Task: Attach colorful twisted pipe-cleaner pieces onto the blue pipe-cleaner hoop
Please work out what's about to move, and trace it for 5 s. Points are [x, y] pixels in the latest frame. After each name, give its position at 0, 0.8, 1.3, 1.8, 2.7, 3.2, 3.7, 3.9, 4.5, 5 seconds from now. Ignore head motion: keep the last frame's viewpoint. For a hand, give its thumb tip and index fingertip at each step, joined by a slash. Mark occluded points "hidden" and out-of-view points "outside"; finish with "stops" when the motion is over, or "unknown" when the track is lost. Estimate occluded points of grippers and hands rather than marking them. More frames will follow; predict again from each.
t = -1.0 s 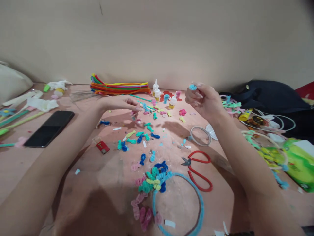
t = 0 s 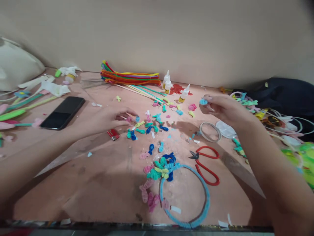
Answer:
light blue twisted pipe-cleaner piece: [203, 102] [210, 121] [214, 119] [211, 119] [197, 133] [195, 135] [194, 138] stops
light blue twisted pipe-cleaner piece: [137, 119] [141, 132] [139, 137] [138, 142] [135, 148] [132, 145] stops
pink twisted pipe-cleaner piece: [129, 119] [131, 133] [130, 140] [126, 146] [124, 150] [126, 149] [125, 151] [125, 152] [124, 155] [124, 155]
roll of tape: [210, 132] [210, 132] [210, 132] [210, 132] [210, 132] [210, 132] [208, 132] [208, 132] [210, 133] [206, 111]
left hand: [134, 124]/[137, 118] [139, 129]/[140, 129] [136, 139]/[134, 134] [135, 143]/[133, 137] [129, 151]/[131, 148] [123, 154]/[129, 145] [127, 144]/[126, 139] [131, 141]/[134, 139] [120, 151]/[123, 148] [135, 123]/[129, 121]
right hand: [200, 99]/[213, 108] [210, 119]/[220, 126] [214, 117]/[214, 120] [212, 118]/[211, 119] [198, 132]/[204, 140] unknown

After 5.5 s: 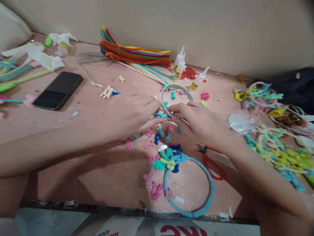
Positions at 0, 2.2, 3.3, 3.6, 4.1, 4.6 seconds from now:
roll of tape: [177, 101] hidden [222, 134] stops
small white tape strip: hidden hidden [124, 116] [126, 141] [128, 144] [130, 142]
right hand: [171, 116]/[167, 111] [222, 124]/[219, 108] [123, 104]/[132, 117] [122, 136]/[131, 141] [124, 141]/[132, 145] [126, 141]/[132, 145]

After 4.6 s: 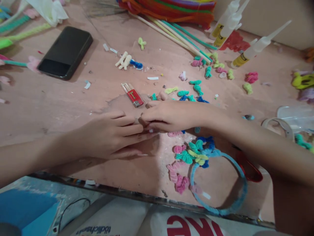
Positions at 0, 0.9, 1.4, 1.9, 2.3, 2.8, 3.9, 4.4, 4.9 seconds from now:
pink twisted pipe-cleaner piece: [151, 130] [161, 122] [180, 121] [182, 119] [180, 121] [178, 122] [180, 124] [180, 124] [182, 125]
small white tape strip: [155, 127] [163, 122] [179, 124] [180, 122] hidden hidden hidden hidden hidden
left hand: [143, 152]/[151, 136] [154, 127]/[156, 123] [171, 120]/[170, 130] [176, 114]/[169, 112] [175, 135]/[169, 123] [171, 132]/[167, 130] [169, 133]/[169, 136] stops
right hand: [147, 126]/[154, 130] [161, 112]/[167, 119] [186, 128]/[189, 137] [186, 128]/[189, 140] [184, 129]/[192, 140] [182, 130]/[188, 141] [180, 130]/[191, 141] [180, 129]/[192, 140] [184, 130]/[194, 138]

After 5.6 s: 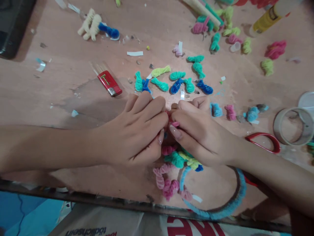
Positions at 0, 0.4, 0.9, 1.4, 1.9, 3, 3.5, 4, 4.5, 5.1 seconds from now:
pink twisted pipe-cleaner piece: [173, 122] [173, 123] [174, 123] [173, 124] [174, 124] [175, 129] [174, 129] [174, 128] stops
left hand: [154, 134]/[158, 136] [156, 133]/[158, 135] [157, 132]/[157, 135] [157, 132]/[157, 136] [156, 131]/[157, 137] [159, 131]/[156, 141] [164, 131]/[157, 136] [162, 127]/[156, 137] [162, 129]/[158, 137] [163, 130]/[157, 139]
right hand: [172, 127]/[184, 142] [173, 127]/[184, 139] [176, 129]/[180, 141] [171, 129]/[183, 144] [174, 129]/[182, 142] [177, 133]/[180, 144] [171, 130]/[183, 142] [170, 130]/[183, 142] [171, 132]/[185, 144] [177, 130]/[185, 144]

